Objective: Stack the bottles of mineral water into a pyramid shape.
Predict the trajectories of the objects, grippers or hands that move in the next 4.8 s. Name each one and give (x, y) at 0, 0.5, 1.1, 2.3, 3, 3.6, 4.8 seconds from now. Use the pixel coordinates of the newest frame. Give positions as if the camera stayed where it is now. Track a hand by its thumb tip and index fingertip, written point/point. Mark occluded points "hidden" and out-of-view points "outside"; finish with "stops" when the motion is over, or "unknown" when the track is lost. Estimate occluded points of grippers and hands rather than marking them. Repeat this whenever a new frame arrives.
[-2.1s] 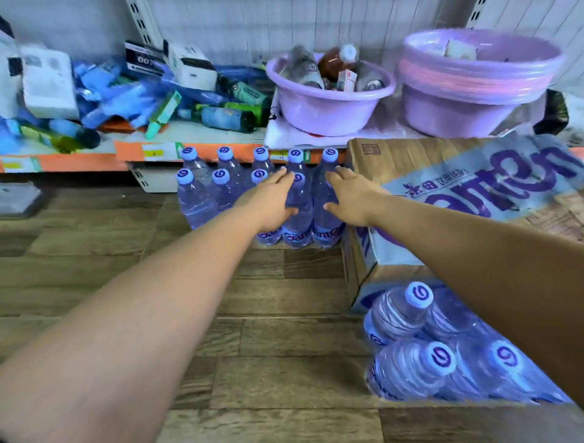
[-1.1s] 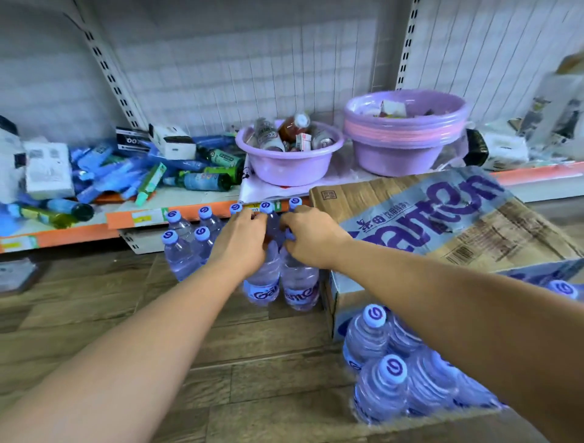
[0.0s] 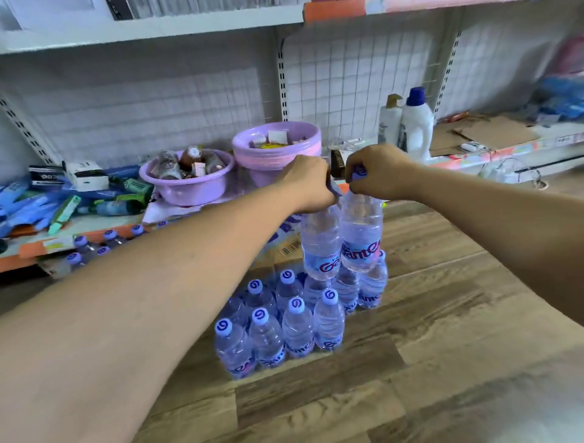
Ganten water bottle: (321, 239) (371, 278) (364, 312) (351, 308) stops
Ganten water bottle: (361, 228) (405, 265) (392, 296) (379, 303) stops
Ganten water bottle: (104, 253) (104, 253) (104, 253) (104, 253) (104, 253) (112, 287) (178, 391)
Ganten water bottle: (148, 266) (148, 266) (148, 266) (148, 266) (148, 266) (148, 277) (220, 388)
left hand: (336, 195)/(326, 191) (381, 242)/(374, 242) (368, 286)/(366, 280) (324, 268)/(319, 246) (103, 267)/(94, 245) (113, 275)/(111, 266) (176, 380)/(170, 362)
right hand: (350, 180)/(345, 177) (396, 230)/(391, 225) (386, 270)/(379, 264) (328, 263)/(324, 243) (133, 267)/(138, 241) (136, 267)/(137, 257) (207, 369)/(201, 359)

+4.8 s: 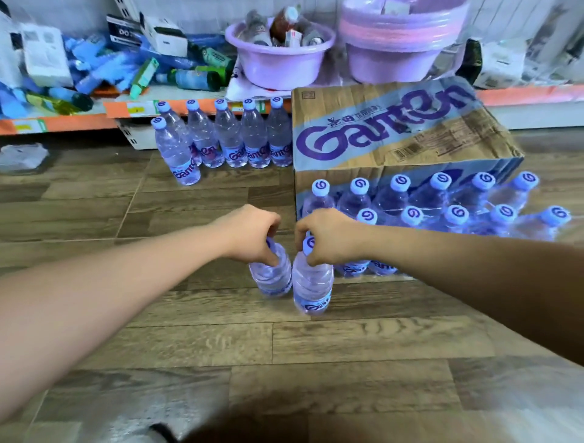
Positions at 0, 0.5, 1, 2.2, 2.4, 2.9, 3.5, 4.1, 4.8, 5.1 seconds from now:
Ganten water bottle: (272, 269) (303, 292) (320, 283) (326, 282) stops
Ganten water bottle: (312, 279) (360, 287) (364, 281) stops
Ganten water bottle: (176, 153) (176, 153) (176, 153) (176, 153) (176, 153) (176, 153) (167, 158) (160, 164) (170, 199) (195, 150)
Ganten water bottle: (175, 125) (175, 125) (175, 125) (175, 125) (175, 125) (175, 125) (166, 121) (171, 142) (204, 166) (251, 115)
left hand: (274, 259)/(269, 239) (313, 281)/(307, 262) (335, 268)/(327, 251) (263, 202)/(264, 189) (198, 184)/(195, 160) (163, 135)/(172, 109) (153, 133)/(156, 130) (139, 158)/(143, 158) (174, 172)/(162, 168) (194, 91)/(193, 96)
right hand: (309, 255)/(300, 245) (365, 271)/(352, 261) (370, 266)/(357, 254) (285, 191)/(290, 184) (238, 180)/(243, 165) (202, 144)/(200, 129) (172, 119)/(162, 101) (171, 134)/(173, 128) (190, 136)/(187, 130) (240, 64)/(234, 58)

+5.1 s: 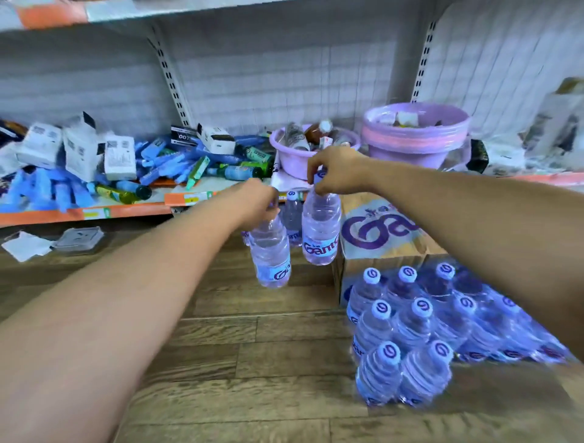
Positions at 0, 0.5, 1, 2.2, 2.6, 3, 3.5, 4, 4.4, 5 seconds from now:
Ganten water bottle: (270, 250) (411, 237) (489, 304) (461, 370) (473, 370) stops
Ganten water bottle: (321, 224) (472, 228) (541, 301) (512, 372) stops
Ganten water bottle: (294, 212) (294, 212) (294, 212) (294, 212) (294, 212) (294, 212) (294, 212) (295, 222) (296, 230) (293, 277)
Ganten water bottle: (293, 217) (293, 217) (293, 217) (293, 217) (293, 217) (293, 217) (293, 217) (315, 220) (312, 230) (326, 260)
left hand: (277, 207)/(271, 208) (442, 180)/(433, 174) (542, 255)/(538, 252) (491, 359)/(495, 348) (495, 328)/(470, 318) (316, 237)/(308, 219) (272, 213)/(269, 194) (294, 220)/(296, 193) (284, 223)/(283, 213) (288, 250)/(280, 245)
right hand: (315, 187)/(307, 181) (472, 172)/(469, 170) (555, 258)/(547, 251) (532, 356)/(515, 344) (494, 326)/(500, 315) (378, 243)/(378, 222) (318, 215)/(326, 201) (319, 204)/(312, 191) (313, 214)/(305, 209) (317, 239)/(312, 228)

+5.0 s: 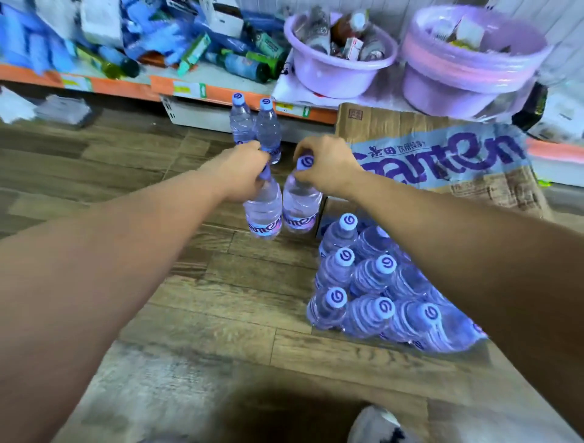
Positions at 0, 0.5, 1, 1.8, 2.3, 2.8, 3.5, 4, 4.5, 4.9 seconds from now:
Ganten water bottle: (264, 206) (342, 211) (573, 295) (546, 361) (508, 360) (514, 353) stops
Ganten water bottle: (302, 196) (418, 216) outside outside (558, 374) (562, 375) stops
Ganten water bottle: (242, 120) (242, 120) (242, 120) (242, 120) (242, 120) (242, 120) (242, 120) (242, 128) (249, 144) (227, 191)
Ganten water bottle: (267, 130) (267, 130) (267, 130) (267, 130) (267, 130) (267, 130) (267, 130) (265, 131) (263, 145) (264, 198)
left hand: (263, 177)/(257, 169) (365, 156)/(359, 138) outside (573, 342)/(563, 312) (519, 345)/(512, 316) (526, 290)/(513, 265) (230, 122)/(228, 107) (226, 101)/(239, 81) (232, 126)/(238, 115) (224, 153)/(226, 152)
right hand: (296, 172)/(295, 159) (422, 144)/(419, 125) outside outside (556, 350)/(549, 329) (568, 331)/(575, 301) (303, 149)/(310, 134) (260, 104)/(263, 92) (259, 123)/(260, 121) (255, 166)/(254, 164)

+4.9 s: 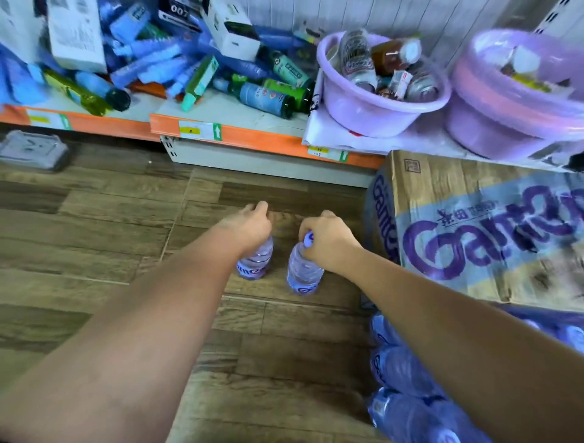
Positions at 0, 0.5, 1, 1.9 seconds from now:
Ganten water bottle: (255, 257) (283, 352) outside outside
Ganten water bottle: (305, 267) (365, 350) outside outside
left hand: (261, 224)/(260, 219) (317, 384)/(307, 343) outside outside
right hand: (304, 243)/(300, 237) (416, 386)/(405, 353) outside outside

